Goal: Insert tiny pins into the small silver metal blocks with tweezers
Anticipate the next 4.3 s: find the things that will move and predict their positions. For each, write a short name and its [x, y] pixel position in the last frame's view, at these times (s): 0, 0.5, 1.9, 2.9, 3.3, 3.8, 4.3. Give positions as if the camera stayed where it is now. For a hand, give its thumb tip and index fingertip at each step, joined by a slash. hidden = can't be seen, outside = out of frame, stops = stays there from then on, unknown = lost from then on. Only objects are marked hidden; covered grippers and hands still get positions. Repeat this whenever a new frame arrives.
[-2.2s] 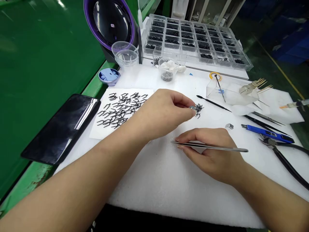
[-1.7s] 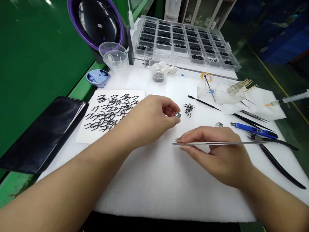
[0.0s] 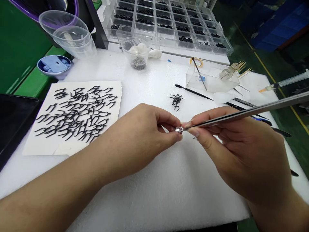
long steel tweezers: [247, 113] [245, 124] [233, 119] [264, 116] [262, 119] [256, 121] [249, 128]
left hand: [182, 132]/[183, 133] [183, 132]/[184, 131] [178, 126]/[177, 126] [183, 131]/[180, 128] [187, 132]/[182, 131] [187, 133]/[180, 131] [182, 136]/[181, 131]
right hand: [195, 130]/[191, 125] [194, 132]/[191, 129] [193, 132]/[192, 127] [198, 127]/[200, 127] [195, 130]/[196, 130] [193, 131]/[194, 129] [193, 133]/[192, 130]

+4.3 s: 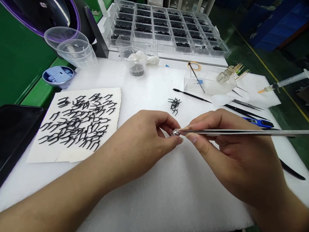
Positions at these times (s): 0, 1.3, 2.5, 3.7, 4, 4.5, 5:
long steel tweezers: [245, 132] [247, 128] [246, 128] [246, 129] [247, 130] [248, 129] [240, 127]
left hand: [180, 140]/[179, 135] [181, 134]/[180, 131] [182, 133]/[181, 131] [182, 134]/[179, 132] [182, 134]/[179, 133] [181, 134]/[180, 132] [178, 133]/[176, 129]

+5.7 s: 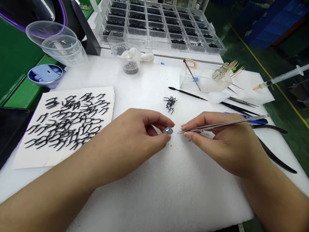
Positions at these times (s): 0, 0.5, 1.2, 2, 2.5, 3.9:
long steel tweezers: [224, 124] [231, 120] [239, 125] [240, 126] [234, 132] [238, 155]
left hand: [171, 136]/[171, 127] [175, 132]/[172, 127] [174, 139]/[176, 134] [178, 137]/[175, 133] [178, 135]/[177, 134] [171, 135]/[180, 134]
right hand: [188, 135]/[184, 132] [188, 132]/[186, 129] [187, 134]/[187, 131] [188, 135]/[187, 134] [188, 138]/[187, 135] [183, 142]/[185, 145]

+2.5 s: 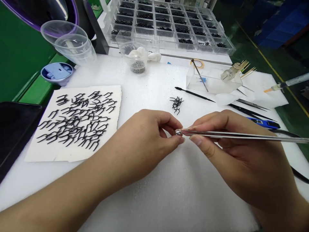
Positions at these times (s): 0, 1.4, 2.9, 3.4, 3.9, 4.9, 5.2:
long steel tweezers: [247, 137] [252, 161] [298, 117] [209, 134] [177, 103] [220, 100] [216, 104]
small silver metal block: [179, 133] [177, 135] [176, 133] [168, 119] [161, 109] [176, 123] [178, 123]
left hand: [184, 136]/[183, 135] [178, 135]/[186, 135] [176, 133]/[179, 130] [177, 124]/[173, 119] [171, 115]/[163, 111] [192, 127]/[185, 120] [188, 131]/[185, 121]
right hand: [195, 139]/[195, 136] [190, 144]/[192, 147] [281, 99]/[252, 115] [197, 132]/[184, 128] [174, 113]/[176, 115] [192, 110]/[187, 110] [198, 110]/[193, 112]

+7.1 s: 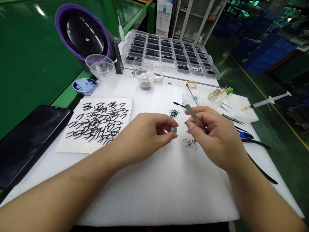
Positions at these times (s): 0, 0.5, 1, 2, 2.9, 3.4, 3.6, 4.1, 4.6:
long steel tweezers: [198, 121] [197, 123] [196, 128] [196, 131] [191, 133] [189, 133] [189, 135] [184, 131] [185, 131]
small bent black wire piece: [187, 130] [185, 130] [180, 134] [177, 135] [176, 135] [176, 135] [176, 135] hidden hidden
left hand: [178, 134]/[178, 130] [179, 133]/[177, 130] [177, 134]/[177, 131] [176, 136]/[177, 135] [170, 134]/[172, 134] [169, 133]/[172, 134] [168, 133]/[170, 136] [165, 130]/[170, 132] [163, 130]/[175, 129]
right hand: [188, 124]/[187, 128] [188, 128]/[185, 131] [185, 137]/[180, 136] [182, 139]/[178, 140] [182, 139]/[179, 142] [183, 140]/[178, 142] [184, 141]/[178, 142] [179, 137]/[175, 139] [178, 136]/[175, 138]

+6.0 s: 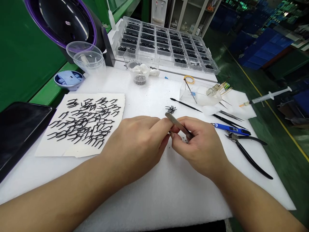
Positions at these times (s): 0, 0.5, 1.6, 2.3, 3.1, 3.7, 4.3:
long steel tweezers: [181, 126] [180, 126] [178, 127] [178, 127] [191, 115] [195, 112] [190, 112]
small bent black wire piece: hidden hidden hidden hidden [177, 125] [175, 118] [173, 118]
left hand: [161, 131]/[169, 130] [162, 132]/[168, 133] [162, 133]/[168, 133] [162, 134]/[167, 133] [164, 131]/[166, 128] [175, 125]/[172, 131] [170, 123]/[166, 128]
right hand: [176, 137]/[171, 138] [175, 136]/[170, 137] [176, 138]/[174, 139] [177, 138]/[175, 141] [179, 126]/[178, 131] [179, 120]/[177, 126] [175, 121]/[173, 124]

